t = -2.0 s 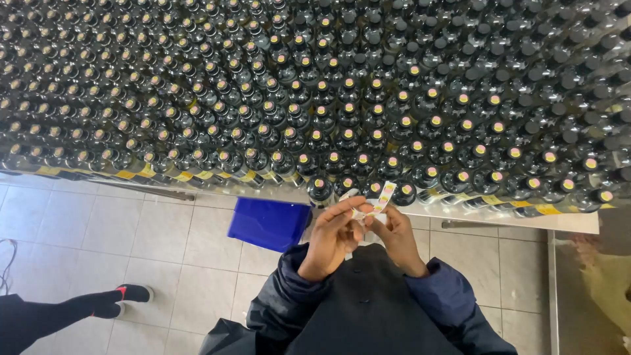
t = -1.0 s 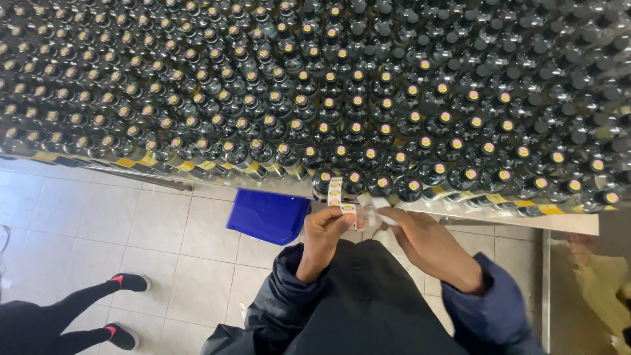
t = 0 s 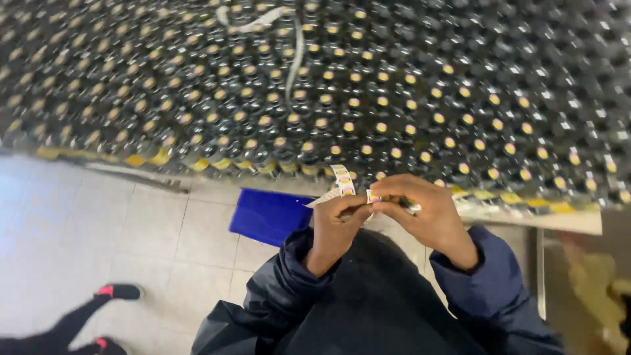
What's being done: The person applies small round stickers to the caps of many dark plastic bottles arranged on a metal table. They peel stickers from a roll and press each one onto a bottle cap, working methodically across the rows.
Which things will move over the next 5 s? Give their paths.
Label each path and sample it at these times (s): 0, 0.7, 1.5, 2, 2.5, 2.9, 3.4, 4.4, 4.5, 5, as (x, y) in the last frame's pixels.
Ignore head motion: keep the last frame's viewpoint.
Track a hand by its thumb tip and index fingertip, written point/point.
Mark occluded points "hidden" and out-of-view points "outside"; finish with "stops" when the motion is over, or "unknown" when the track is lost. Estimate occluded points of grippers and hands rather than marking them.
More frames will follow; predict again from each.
white strip of round stickers: (347, 189) (459, 172) (480, 166) (472, 159) (475, 156) (480, 150) (472, 151) (479, 161) (479, 161) (482, 166)
round yellow-pink sticker: hidden (498, 183) (571, 125) (565, 122) (569, 121) stops
left hand: (376, 208)/(370, 198) (467, 194)/(472, 187) (497, 189)/(495, 176) (489, 181)/(487, 171) (491, 177)/(487, 169) (494, 167)/(482, 159) (485, 174)/(482, 144) (486, 172)/(492, 164) (485, 170)/(489, 163) (486, 171)/(484, 168)
right hand: (374, 207)/(370, 190) (488, 188)/(489, 180) (569, 126)/(568, 125) (563, 125)/(564, 124) (556, 144)/(558, 126) (522, 170)/(522, 152) (485, 171)/(483, 164) (492, 176)/(494, 165) (493, 175)/(494, 164) (501, 165)/(500, 164)

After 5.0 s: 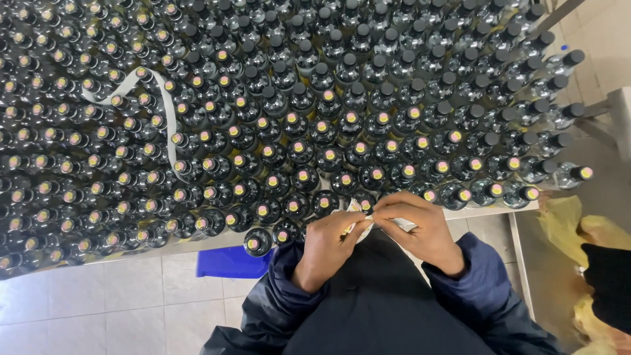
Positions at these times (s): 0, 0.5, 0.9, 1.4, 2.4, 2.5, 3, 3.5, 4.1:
white strip of round stickers: (361, 219) (363, 229) (352, 217) (350, 218) (349, 197) (349, 195) (370, 214) (371, 221) (365, 219)
round yellow-pink sticker: (371, 218) (392, 80) (386, 82) (385, 82) (385, 87) stops
left hand: (369, 220)/(368, 216) (364, 228)/(363, 231) (352, 218)/(352, 215) (351, 218)/(352, 215) (364, 210)/(356, 194) (368, 212)/(357, 191) (374, 217)/(363, 233) (375, 226)/(364, 238) (368, 222)/(359, 235)
right hand: (376, 217)/(373, 218) (394, 77)/(392, 82) (383, 81)/(385, 86) (384, 84)/(386, 74) (367, 199)/(354, 198) (371, 205)/(359, 200) (389, 206)/(385, 207) (455, 100)/(452, 104) (445, 100)/(443, 106)

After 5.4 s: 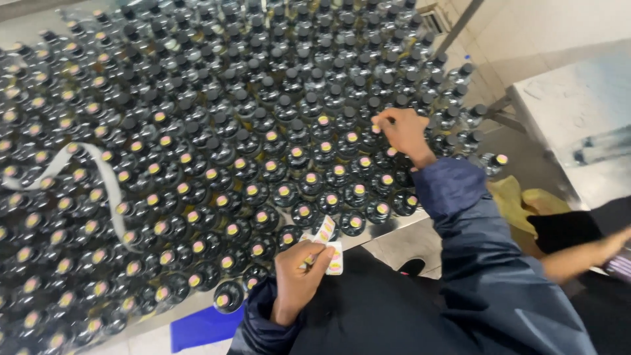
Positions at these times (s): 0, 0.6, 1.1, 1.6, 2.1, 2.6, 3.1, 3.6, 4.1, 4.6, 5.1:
white strip of round stickers: (329, 245) (321, 250) (328, 259) (336, 240) (339, 230) (323, 248) (334, 257) (335, 263) (326, 250) (328, 247) (331, 243)
round yellow-pink sticker: hidden hidden hidden hidden hidden (332, 259) (348, 256) (420, 144) (418, 147) (414, 142) (417, 153)
left hand: (331, 249)/(328, 258) (317, 261)/(315, 270) (323, 283)/(326, 264) (332, 259)/(333, 251) (337, 251)/(343, 245) (330, 259)/(331, 258) (341, 264)/(335, 272) (341, 272)/(332, 283) (330, 259)/(323, 271) (332, 257)/(326, 264) (336, 246)/(329, 256)
right hand: (377, 115)/(377, 124) (327, 272)/(317, 255) (343, 285)/(335, 270) (358, 262)/(349, 248) (350, 249)/(345, 242) (337, 261)/(336, 249) (346, 258)/(344, 256) (421, 137)/(417, 144) (422, 145)/(417, 149) (412, 139)/(417, 143) (345, 265)/(339, 242)

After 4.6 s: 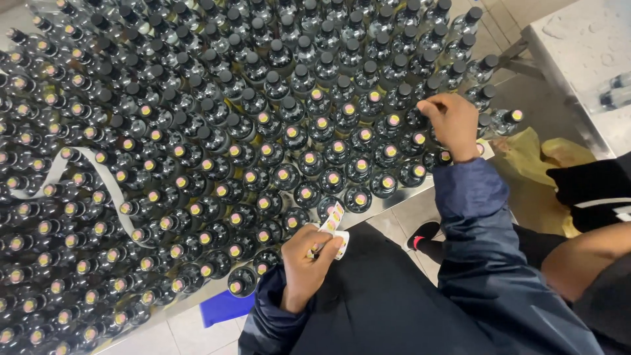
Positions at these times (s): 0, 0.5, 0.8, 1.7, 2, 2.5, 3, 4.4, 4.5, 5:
white strip of round stickers: (334, 229) (337, 225) (331, 223) (328, 211) (324, 211) (320, 211) (320, 213) (312, 206) (311, 208) (298, 217)
round yellow-pink sticker: (421, 105) (423, 120) (423, 120) hidden hidden hidden hidden hidden hidden hidden
round yellow-pink sticker: hidden hidden hidden hidden hidden hidden hidden (287, 215) (265, 167) (259, 120)
left hand: (339, 238)/(334, 245) (343, 228)/(336, 237) (344, 234)/(335, 221) (340, 220)/(332, 225) (333, 218)/(328, 225) (328, 220)/(325, 226) (327, 220)/(325, 227) (321, 211)/(316, 214) (317, 212)/(316, 217) (303, 221)/(302, 226)
right hand: (419, 102)/(424, 105) (353, 246)/(345, 224) (351, 230)/(345, 219) (355, 72)/(351, 73) (354, 80)/(350, 81) (350, 79)/(346, 79) (351, 76)/(350, 71) (319, 196)/(315, 196) (311, 139)/(310, 139) (293, 104)/(292, 103)

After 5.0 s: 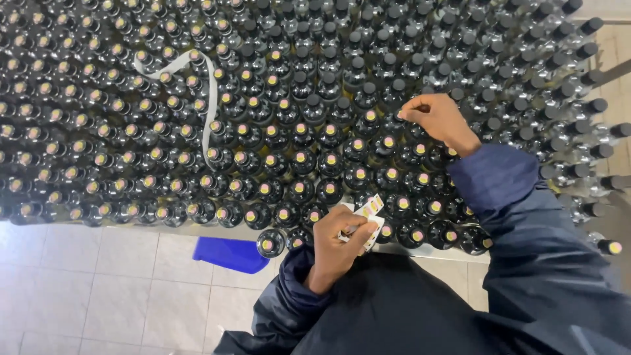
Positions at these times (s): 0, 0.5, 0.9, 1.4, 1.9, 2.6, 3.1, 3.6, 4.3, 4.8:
white strip of round stickers: (370, 216) (369, 216) (358, 221) (350, 216) (355, 210) (358, 209) (359, 214) (341, 209) (338, 215) (337, 217)
round yellow-pink sticker: hidden hidden hidden hidden (357, 212) (399, 82) (396, 82) (383, 97) (383, 97) hidden
round yellow-pink sticker: hidden hidden hidden hidden hidden hidden hidden hidden (338, 206) (364, 88)
left hand: (374, 223)/(368, 226) (374, 226)/(367, 229) (360, 228)/(357, 232) (356, 228)/(354, 215) (364, 214)/(359, 213) (365, 212)/(358, 216) (367, 218)/(360, 222) (344, 206)/(339, 214) (343, 216)/(342, 218) (340, 220)/(340, 226)
right hand: (405, 115)/(403, 114) (402, 107)/(407, 99) (411, 93)/(409, 92) (365, 225)/(352, 215) (366, 208)/(356, 210) (399, 82)/(400, 79) (394, 83)/(399, 80) (365, 169)/(360, 146) (347, 203)/(344, 196) (369, 84)/(366, 84)

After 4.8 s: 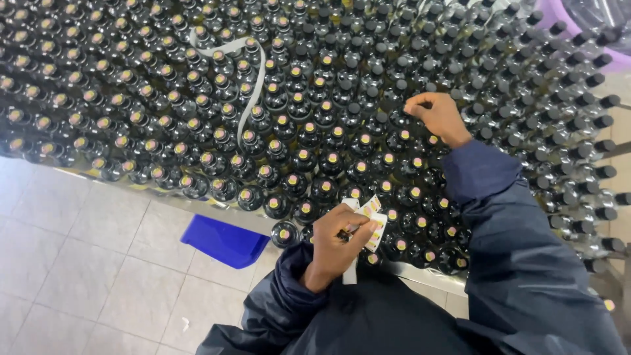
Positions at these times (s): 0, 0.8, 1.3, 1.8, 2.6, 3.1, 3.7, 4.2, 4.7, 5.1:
white strip of round stickers: (372, 219) (369, 219) (353, 206) (354, 207) (352, 214) (353, 213) (351, 216) (350, 213) (356, 216) (343, 214)
round yellow-pink sticker: hidden hidden hidden (371, 229) (374, 116) (376, 115) (379, 122) (379, 122) (379, 122) hidden
round yellow-pink sticker: hidden hidden hidden hidden hidden hidden hidden (353, 204) (359, 174) (357, 109)
left hand: (375, 222)/(372, 228) (374, 221)/(369, 227) (355, 204)/(350, 215) (358, 208)/(360, 199) (357, 217)/(355, 220) (358, 217)/(355, 221) (353, 218)/(351, 225) (354, 208)/(346, 207) (360, 211)/(356, 213) (347, 218)/(345, 223)
right hand: (410, 107)/(407, 106) (397, 105)/(405, 106) (368, 211)/(358, 186) (367, 205)/(354, 197) (383, 115)/(381, 114) (382, 115)/(381, 115) (388, 97)/(389, 113) (359, 208)/(344, 201) (366, 189)/(364, 185) (358, 109)/(357, 109)

